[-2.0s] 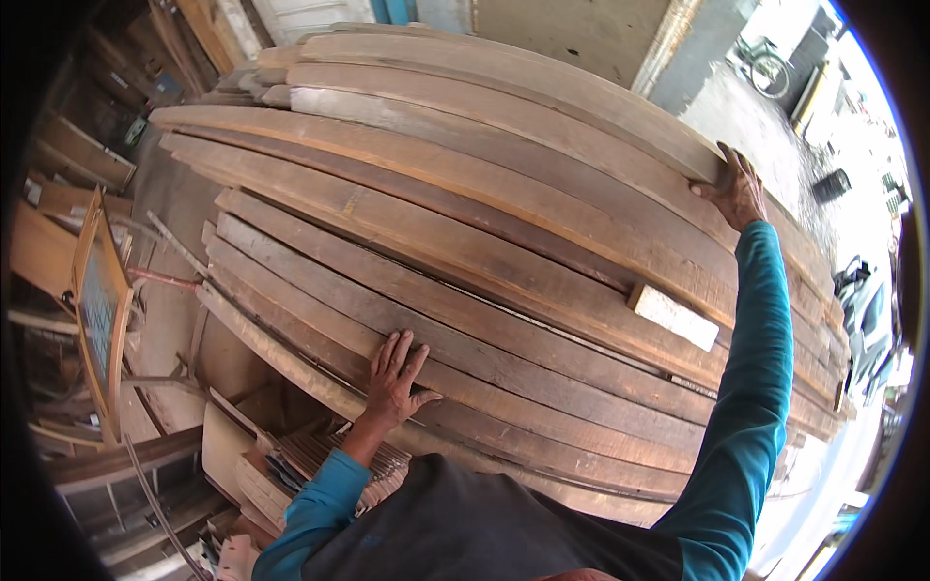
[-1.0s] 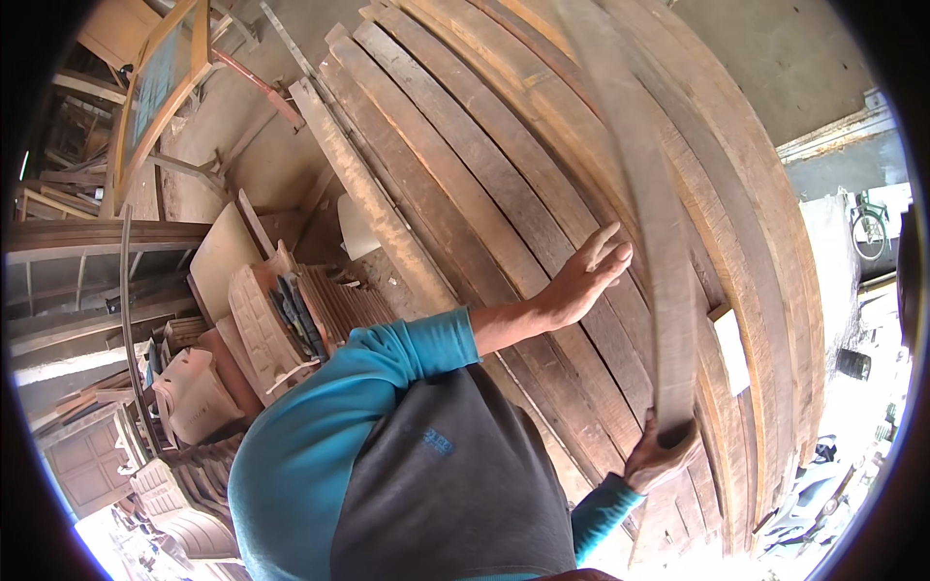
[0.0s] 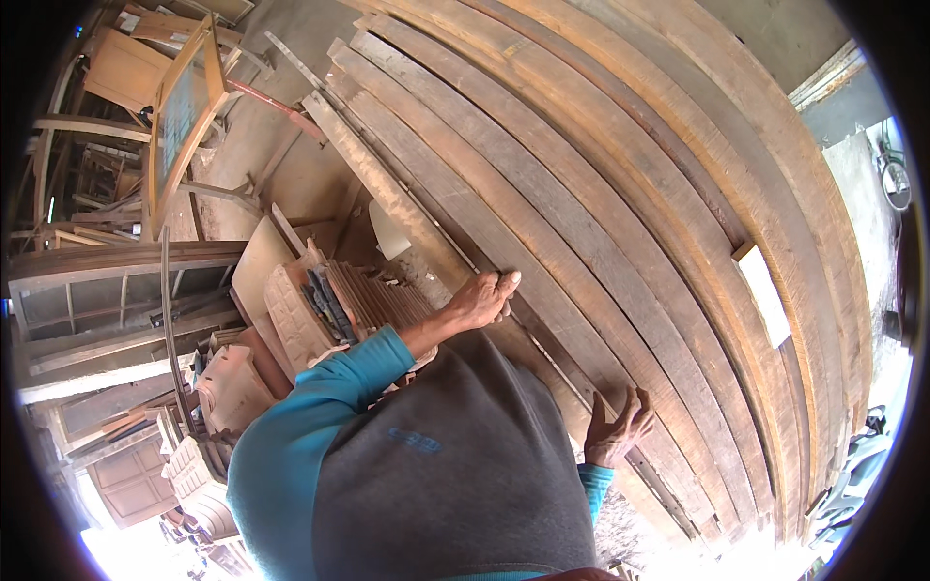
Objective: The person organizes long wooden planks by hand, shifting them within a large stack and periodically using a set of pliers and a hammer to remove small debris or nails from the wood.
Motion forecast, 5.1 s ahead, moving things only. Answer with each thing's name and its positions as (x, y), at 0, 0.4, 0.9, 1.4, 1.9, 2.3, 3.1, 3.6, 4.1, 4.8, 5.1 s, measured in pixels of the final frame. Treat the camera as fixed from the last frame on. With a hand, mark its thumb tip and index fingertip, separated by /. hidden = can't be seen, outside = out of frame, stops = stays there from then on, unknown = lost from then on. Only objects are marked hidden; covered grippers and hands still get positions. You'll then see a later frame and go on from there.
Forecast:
grey-brown wooden plank: (557, 317) (540, 291) (552, 284) (541, 267) (534, 257) (532, 263) (531, 270) (537, 263) (549, 327) (651, 444) (659, 446)
left hand: (521, 274)/(513, 295) (467, 206)/(465, 227) (402, 147)/(403, 160) (340, 75)/(328, 79) (347, 65)/(345, 70) (349, 68)/(343, 75) (350, 72)/(344, 72) (312, 107)/(312, 110) (367, 143)/(349, 147) (555, 353)/(601, 329) (546, 334)/(585, 313)
right hand: (598, 397)/(632, 385) (595, 391)/(627, 380) (598, 383)/(628, 378) (563, 359)/(602, 335) (553, 332)/(587, 304) (554, 332)/(586, 307) (554, 338)/(587, 311) (551, 335)/(585, 311) (533, 325)/(572, 303) (693, 514)/(692, 517) (702, 529)/(697, 534)

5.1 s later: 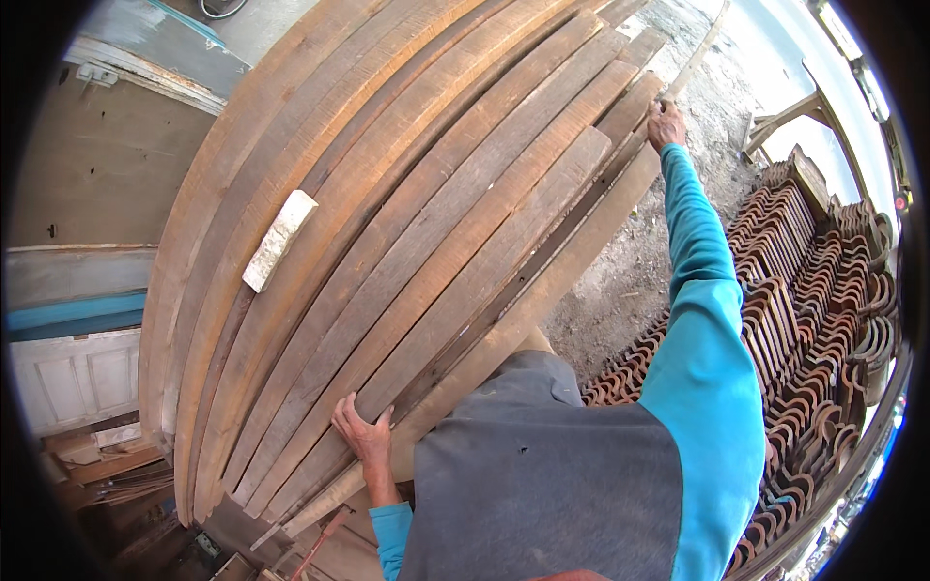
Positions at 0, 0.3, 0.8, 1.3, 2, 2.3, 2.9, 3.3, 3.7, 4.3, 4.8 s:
grey-brown wooden plank: (453, 305) (473, 292) (473, 292) (404, 370) (415, 355) (416, 354) (464, 330) (466, 337) (441, 359) (415, 385) (415, 385)
left hand: (388, 412)/(352, 394) (386, 412)/(352, 393) (387, 419)/(355, 401) (405, 400)/(371, 383) (405, 398)/(370, 380) (405, 398)/(369, 382) (393, 410)/(359, 389) (395, 411)/(362, 392) (406, 410)/(368, 397) (275, 508)/(275, 510) (266, 505)/(279, 508)
right hand: (650, 104)/(662, 105) (657, 92)/(662, 84) (625, 85)/(637, 74) (576, 113)/(585, 92) (589, 112)/(598, 86) (598, 106)/(606, 79) (670, 112)/(675, 89) (672, 106)/(677, 85) (622, 46)/(632, 43) (404, 418)/(370, 396) (408, 403)/(372, 380)

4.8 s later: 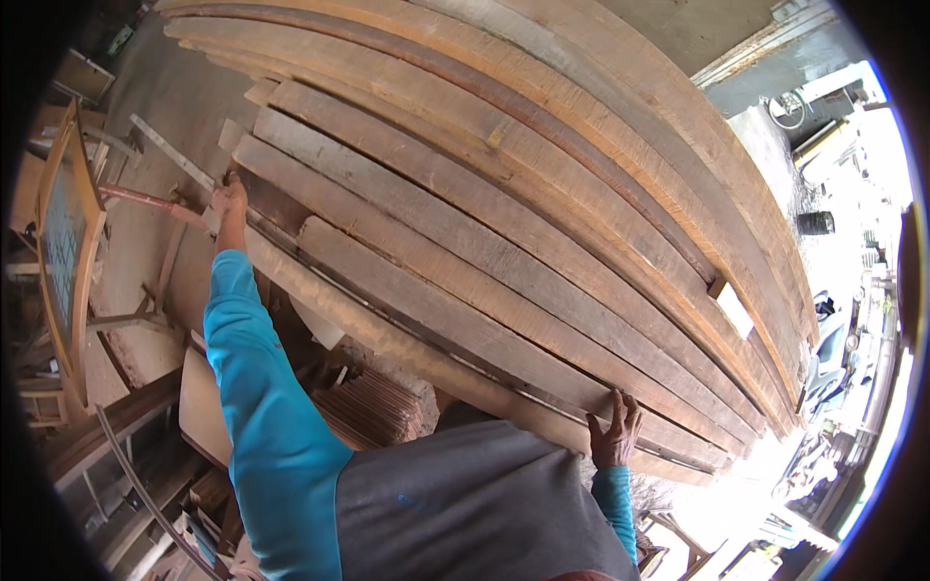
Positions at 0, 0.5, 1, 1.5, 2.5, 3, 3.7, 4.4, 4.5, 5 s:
pinkish-brown wooden plank: (690, 153) (690, 153) (690, 153) (690, 153) (723, 194) (760, 259) (656, 294) (643, 328) (635, 324) (634, 304)
left hand: (229, 169)/(224, 186) (229, 163)/(219, 176) (234, 168)/(221, 170) (251, 178)/(234, 179) (403, 388)/(387, 371) (651, 315)/(625, 275) (700, 325)/(682, 306) (597, 308)/(589, 278) (573, 299)/(581, 259) (554, 258)/(580, 219)
right hand: (589, 419)/(616, 391) (588, 417)/(618, 390) (584, 422)/(615, 393) (676, 443)/(707, 374) (758, 257)/(776, 239) (788, 362)/(814, 360) (741, 404)/(769, 393) (694, 379)/(715, 356) (689, 376)/(711, 353) (684, 364)/(712, 348)

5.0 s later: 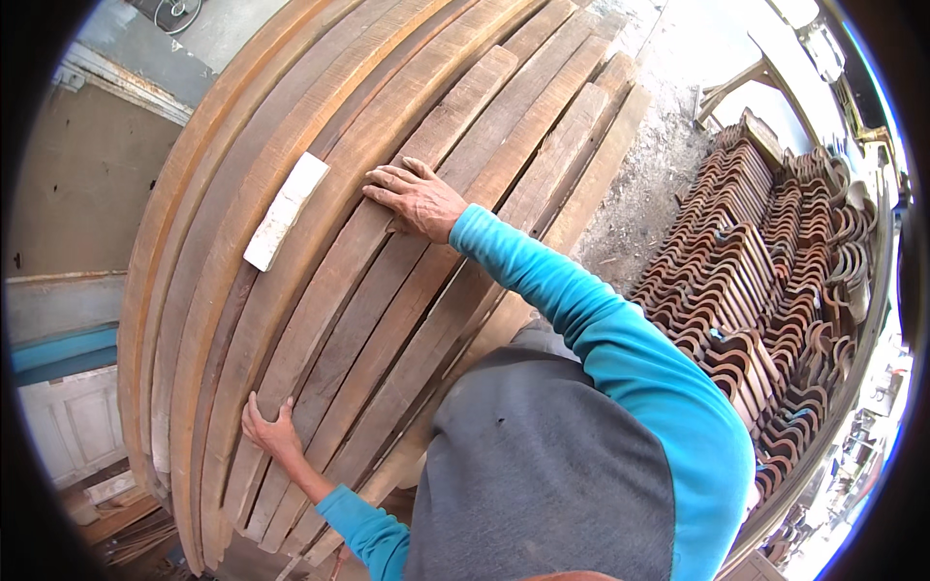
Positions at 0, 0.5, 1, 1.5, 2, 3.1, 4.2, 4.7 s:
pinkish-brown wooden plank: (356, 250) (339, 276) (320, 318) (314, 338) stops
tan saw-marked wooden plank: (186, 167) (186, 167) (186, 167) (186, 167) (158, 208) (350, 360) (318, 393) (318, 393)
left hand: (285, 405)/(251, 393) (291, 406)/(255, 398) (316, 360)/(275, 355) (311, 380)/(266, 387) (321, 358)/(270, 362) (340, 401)/(353, 395) (351, 394)/(282, 394) (348, 393)/(286, 392)
right hand: (392, 227)/(365, 191) (390, 218)/(362, 190) (443, 168)/(416, 136) (205, 161)/(172, 134) (227, 113)/(199, 92) (457, 255)/(417, 220) (247, 180)/(230, 148) (243, 174)/(230, 145)

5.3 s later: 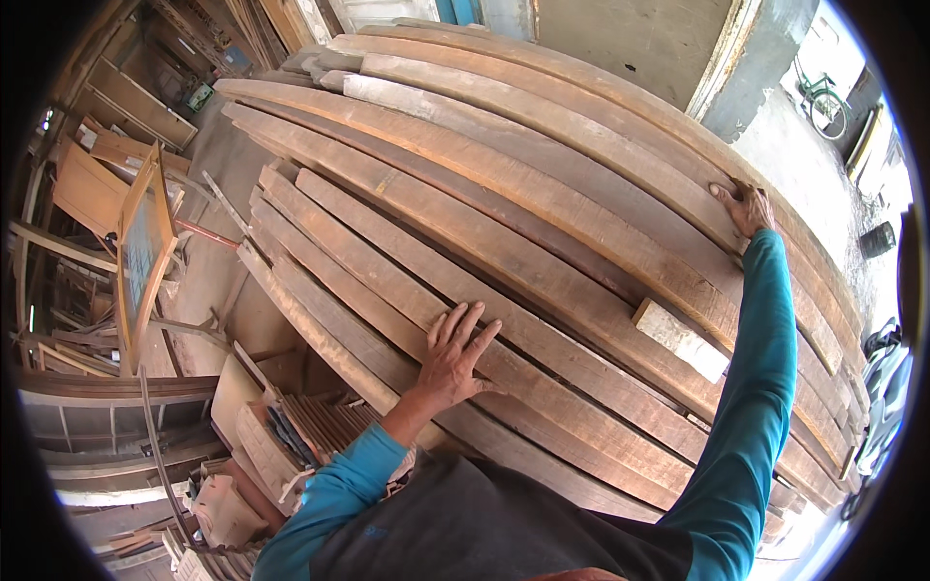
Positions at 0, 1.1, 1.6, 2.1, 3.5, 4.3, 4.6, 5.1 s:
orange-brown wooden plank: (676, 131) (681, 148) (669, 208) (608, 349) (557, 441) (499, 387) (528, 421) (551, 440)
left hand: (501, 389)/(498, 323) (502, 389)/(507, 321) (518, 392)/(509, 316) (642, 368)/(647, 367) (453, 410)/(448, 389) (445, 389)/(464, 361) (430, 379)/(446, 349) (421, 365)/(449, 343)
right hand: (711, 194)/(735, 180) (727, 202)/(747, 199) (744, 308)/(766, 308) (665, 498)/(690, 493) (580, 484)/(612, 464) (624, 493)/(654, 477) (612, 493)/(653, 478) (613, 503)/(645, 489)

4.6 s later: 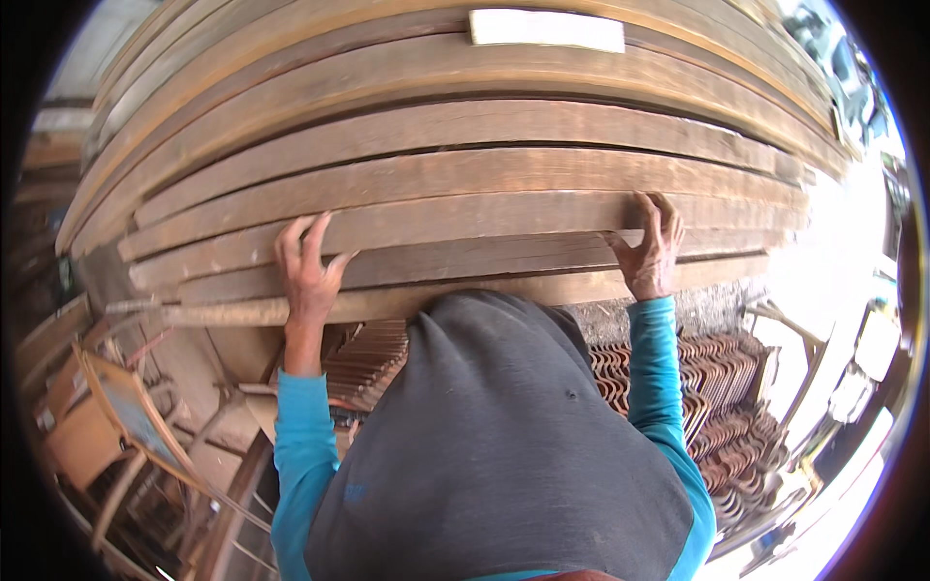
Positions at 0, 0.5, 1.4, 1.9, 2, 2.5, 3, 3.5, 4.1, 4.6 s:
orange-brown wooden plank: (465, 216) (515, 219) (410, 202) (384, 185) (388, 184) (431, 193) (468, 190) (344, 211) (391, 200) (491, 177)
left hand: (348, 254)/(329, 213) (333, 249)/(325, 206) (380, 236)/(349, 189) (384, 228)/(351, 187) (383, 230)/(349, 191) (299, 249)/(269, 215) (288, 244)/(263, 209) (307, 239)/(271, 205) (310, 236)/(273, 201) (276, 250)/(249, 212)
right hand: (611, 235)/(639, 194) (620, 244)/(640, 211) (630, 212)/(664, 179) (642, 208)/(663, 169) (642, 210)/(664, 168) (550, 207)/(560, 162) (539, 215)/(556, 171) (572, 193)/(595, 159) (580, 167)/(599, 145) (698, 160)/(715, 156)

